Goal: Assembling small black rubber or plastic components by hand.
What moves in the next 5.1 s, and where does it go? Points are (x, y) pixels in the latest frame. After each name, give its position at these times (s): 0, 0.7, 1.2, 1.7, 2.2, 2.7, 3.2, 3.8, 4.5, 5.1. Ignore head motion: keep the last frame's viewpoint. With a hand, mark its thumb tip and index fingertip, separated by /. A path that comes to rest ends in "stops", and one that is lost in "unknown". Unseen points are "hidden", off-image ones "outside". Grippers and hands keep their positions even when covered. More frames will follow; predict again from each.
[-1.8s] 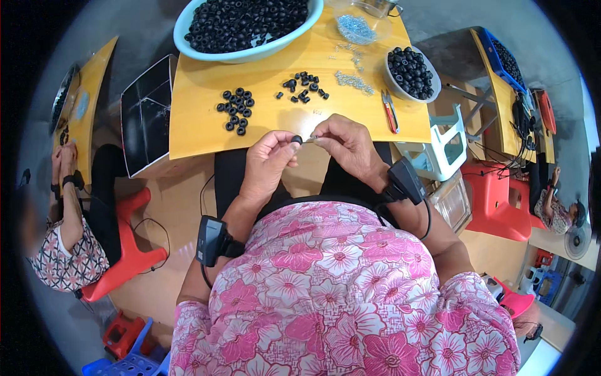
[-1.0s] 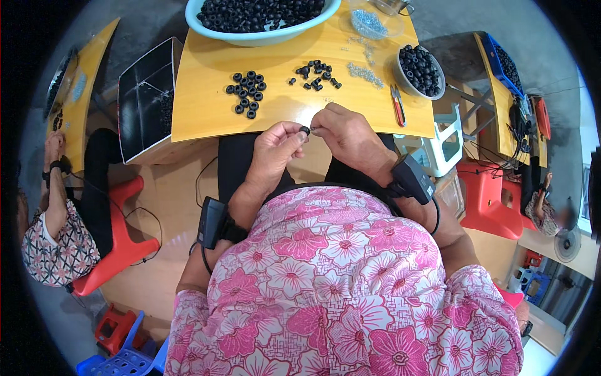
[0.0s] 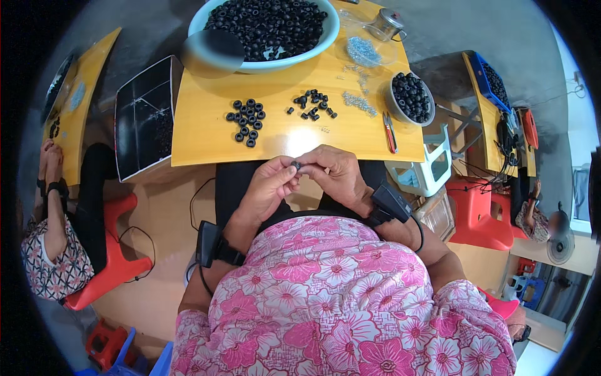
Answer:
small black plastic plunger: (333, 116) (334, 113) (338, 139) (315, 157) (308, 157) (306, 161) (302, 161) (301, 162) (301, 166) (302, 169)
right hand: (305, 170)/(301, 162) (333, 119)/(339, 114) (337, 143)/(335, 137) (317, 162)/(313, 153) (313, 161)/(305, 152) (313, 162)/(304, 155) (310, 162)/(304, 157) (308, 164)/(301, 159) (306, 165)/(299, 161) (307, 166)/(300, 165)

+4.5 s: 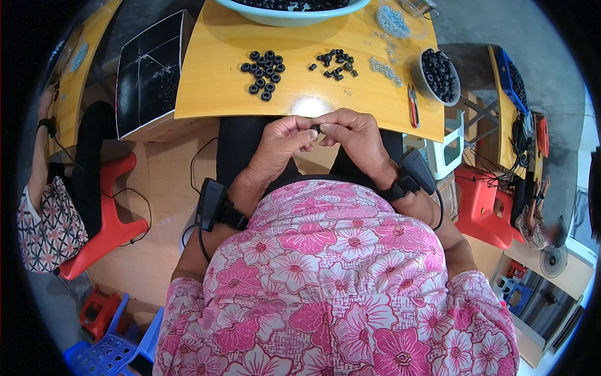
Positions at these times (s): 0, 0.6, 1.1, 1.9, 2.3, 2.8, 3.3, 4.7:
right hand: (324, 127)/(316, 122) (324, 128)/(317, 126) (328, 128)/(324, 126) (325, 133)/(320, 129) (327, 127)/(318, 125) (327, 128)/(317, 125) (328, 130)/(316, 122) (323, 135)/(315, 142)

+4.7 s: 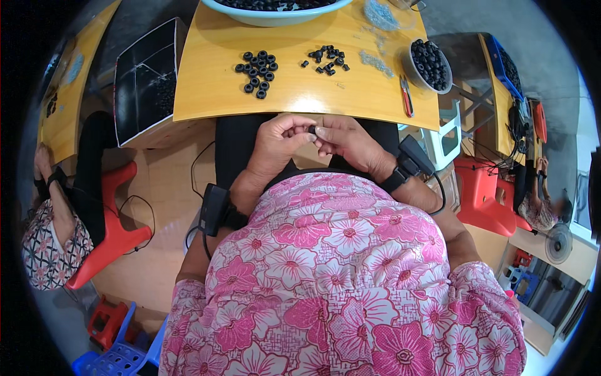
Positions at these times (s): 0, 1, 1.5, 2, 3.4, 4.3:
black plastic ring housing: (312, 130) (312, 130) (314, 130) (313, 131) (434, 73) hidden
left hand: (309, 137)/(311, 125) (321, 141)/(320, 120) (321, 138)/(322, 120) (319, 137)/(321, 120) (307, 144)/(315, 126) (314, 139)/(322, 126)
right hand: (319, 129)/(312, 136) (317, 139)/(314, 124) (319, 138)/(313, 126) (316, 137)/(313, 127) (427, 77)/(435, 73) (409, 74)/(408, 70)

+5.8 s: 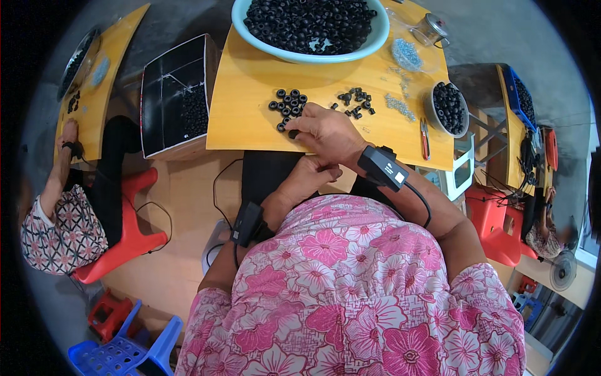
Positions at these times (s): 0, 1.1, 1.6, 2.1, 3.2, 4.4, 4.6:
black plastic ring housing: (293, 134) (319, 143) (332, 158) stops
small metal spring: (366, 130) (366, 130) (366, 130) (366, 130) (352, 143) (333, 159) hidden
left hand: (340, 173)/(344, 165) (332, 166)/(338, 164) (327, 163)/(336, 161) (327, 163)/(333, 163) stops
right hand: (303, 138)/(293, 127) (323, 147)/(316, 141) (338, 161)/(333, 157) (355, 149)/(355, 142) (362, 144)/(361, 140) (344, 163)/(339, 159) (349, 154)/(346, 147)

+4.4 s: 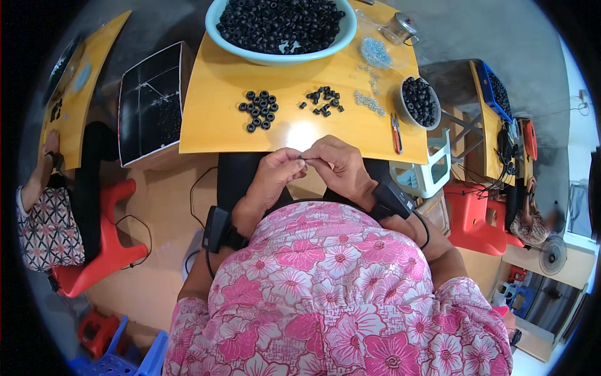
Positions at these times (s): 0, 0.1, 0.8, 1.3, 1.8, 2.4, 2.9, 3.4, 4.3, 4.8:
small black plastic plunger: (326, 113) (326, 113) (327, 116) hidden hidden (319, 153) (316, 155) (314, 158) stops
right hand: (315, 161)/(310, 157) (320, 152)/(317, 145) (333, 122)/(332, 115) (334, 129)/(335, 127) (336, 136)/(335, 131) (325, 152)/(318, 148) (322, 153)/(315, 150) (320, 157)/(316, 152) stops

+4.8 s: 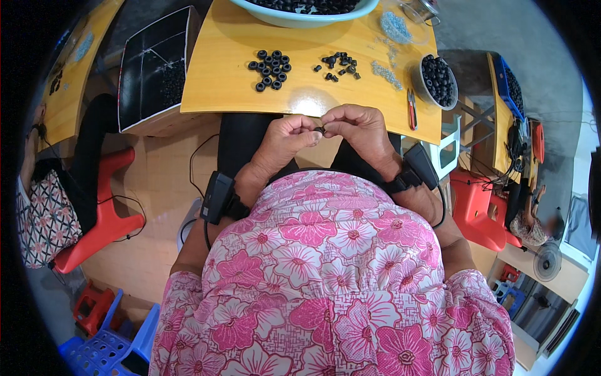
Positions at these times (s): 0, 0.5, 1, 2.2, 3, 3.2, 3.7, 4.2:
right hand: (329, 126)/(325, 121) (329, 126)/(324, 118) (327, 127)/(322, 121) (326, 119)/(321, 120) (328, 122)/(326, 126) (329, 123)/(327, 127) (330, 125)/(328, 132) (331, 130)/(323, 144)

